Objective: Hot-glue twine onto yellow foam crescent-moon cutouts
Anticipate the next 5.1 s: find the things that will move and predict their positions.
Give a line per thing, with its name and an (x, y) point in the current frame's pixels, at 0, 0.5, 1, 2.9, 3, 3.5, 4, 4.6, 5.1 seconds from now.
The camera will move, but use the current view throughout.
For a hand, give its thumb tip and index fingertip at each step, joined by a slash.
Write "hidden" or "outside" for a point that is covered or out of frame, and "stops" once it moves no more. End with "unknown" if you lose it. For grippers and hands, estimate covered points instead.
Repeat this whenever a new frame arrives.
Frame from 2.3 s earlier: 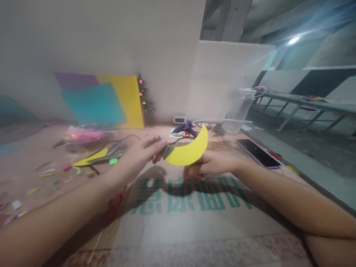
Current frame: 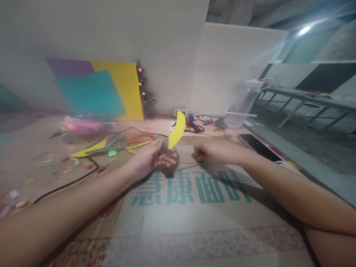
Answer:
yellow foam crescent with gray tip: (179, 131) (183, 138) (185, 139) (187, 149) (187, 146) (189, 142) (189, 147) (181, 142) (181, 142)
piece of brown twine: (186, 163) hidden hidden (174, 169) stops
blue hot glue gun: (190, 121) (190, 121) (190, 121) (190, 121) (190, 121) (190, 121) (193, 127) (199, 140) (196, 155)
left hand: (164, 140)/(173, 152) (166, 144)/(169, 151) (167, 145)/(168, 151) (170, 145)/(166, 152) (169, 144)/(164, 152) (174, 152)/(172, 152) (174, 152)/(171, 156) (169, 147)/(167, 153) (168, 147)/(165, 154)
right hand: (201, 159)/(202, 160) (183, 160)/(180, 163) (182, 162)/(183, 163) (228, 146)/(226, 148) (221, 148)/(221, 149) (198, 131)/(199, 124) unknown

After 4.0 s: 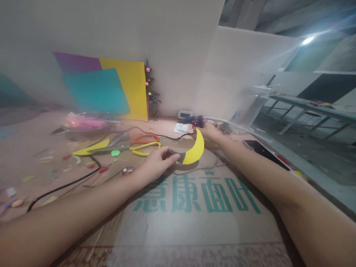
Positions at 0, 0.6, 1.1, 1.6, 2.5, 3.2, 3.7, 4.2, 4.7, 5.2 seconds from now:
yellow foam crescent with gray tip: (196, 152) (188, 146) stops
blue hot glue gun: (203, 132) (216, 148) (210, 163) (207, 164) hidden (207, 164) (208, 163) stops
left hand: (181, 156)/(176, 160) (176, 150)/(173, 156) (175, 150)/(170, 158) (174, 150)/(170, 157) (175, 150)/(170, 157) (175, 150)/(170, 157) stops

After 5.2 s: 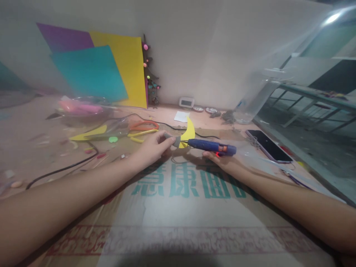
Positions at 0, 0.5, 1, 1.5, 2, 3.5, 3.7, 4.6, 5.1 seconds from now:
yellow foam crescent with gray tip: (189, 133) (189, 134) (190, 134) (190, 134) (191, 132) (192, 133) (192, 136) (191, 135) (184, 118)
blue hot glue gun: (211, 146) (211, 145) (211, 145) (211, 144) (214, 144) (214, 141) (230, 118) (194, 110) (194, 111)
right hand: (200, 151)/(206, 152) (201, 149)/(205, 149) (202, 149)/(205, 149) (203, 150)/(206, 150) (205, 148)/(207, 152) (206, 146)/(208, 149) (227, 122)/(218, 135) (193, 116)/(196, 118) unknown

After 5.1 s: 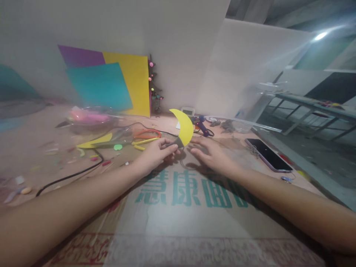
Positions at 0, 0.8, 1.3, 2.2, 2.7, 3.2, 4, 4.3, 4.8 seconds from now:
yellow foam crescent with gray tip: (186, 128) (196, 144) (193, 157) (197, 164) (201, 166) (202, 150) (203, 153) (200, 149) (196, 139)
piece of brown twine: hidden hidden (187, 153) (190, 157) (195, 153) hidden hidden hidden hidden
left hand: (180, 146)/(176, 148) (180, 154)/(177, 158) (179, 153)/(178, 158) (180, 160)/(180, 163) (182, 160)/(180, 164) (182, 154)/(178, 159) (184, 156)/(180, 159) (183, 153)/(179, 157) (179, 150)/(177, 148)

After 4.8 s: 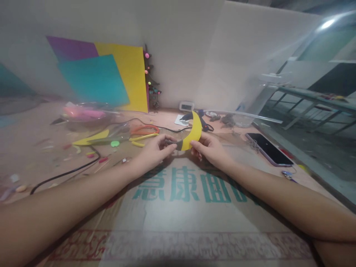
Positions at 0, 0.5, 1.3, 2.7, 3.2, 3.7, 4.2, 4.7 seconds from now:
yellow foam crescent with gray tip: (195, 133) (201, 159) (188, 159) (179, 170) (179, 168) (178, 167) (175, 170) (172, 172)
piece of brown twine: hidden (189, 144) (185, 147) (182, 156) (182, 156) (183, 154) (181, 156) (180, 159)
left hand: (178, 146)/(176, 144) (176, 139)/(173, 146) (176, 140)/(174, 145) (176, 142)/(173, 149) (174, 140)/(171, 144) (179, 145)/(175, 149) (179, 150)/(173, 155) (179, 150)/(172, 153)
right hand: (190, 141)/(190, 142) (189, 154)/(194, 151) (194, 143)/(187, 133) (188, 151)/(188, 157) (188, 151)/(188, 157) (188, 150)/(188, 155) (187, 150)/(185, 152) (185, 155)/(185, 159)

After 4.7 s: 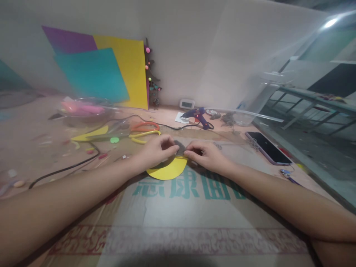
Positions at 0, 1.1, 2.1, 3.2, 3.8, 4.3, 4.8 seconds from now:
yellow foam crescent with gray tip: (172, 169) (183, 171) (185, 168) (183, 157) (183, 159) stops
piece of brown twine: (181, 156) (187, 151) (192, 157) stops
blue hot glue gun: (195, 113) (195, 113) (198, 115) (217, 132) (214, 134) (207, 142) (205, 142)
left hand: (179, 148)/(173, 151) (180, 145)/(176, 152) (178, 141)/(172, 151) (172, 133)/(168, 144) stops
right hand: (185, 153)/(186, 156) (193, 143)/(193, 147) (198, 123)/(200, 121) (205, 146)/(205, 149) (208, 141)/(210, 145) (201, 148)/(208, 148) (199, 149)/(204, 148)

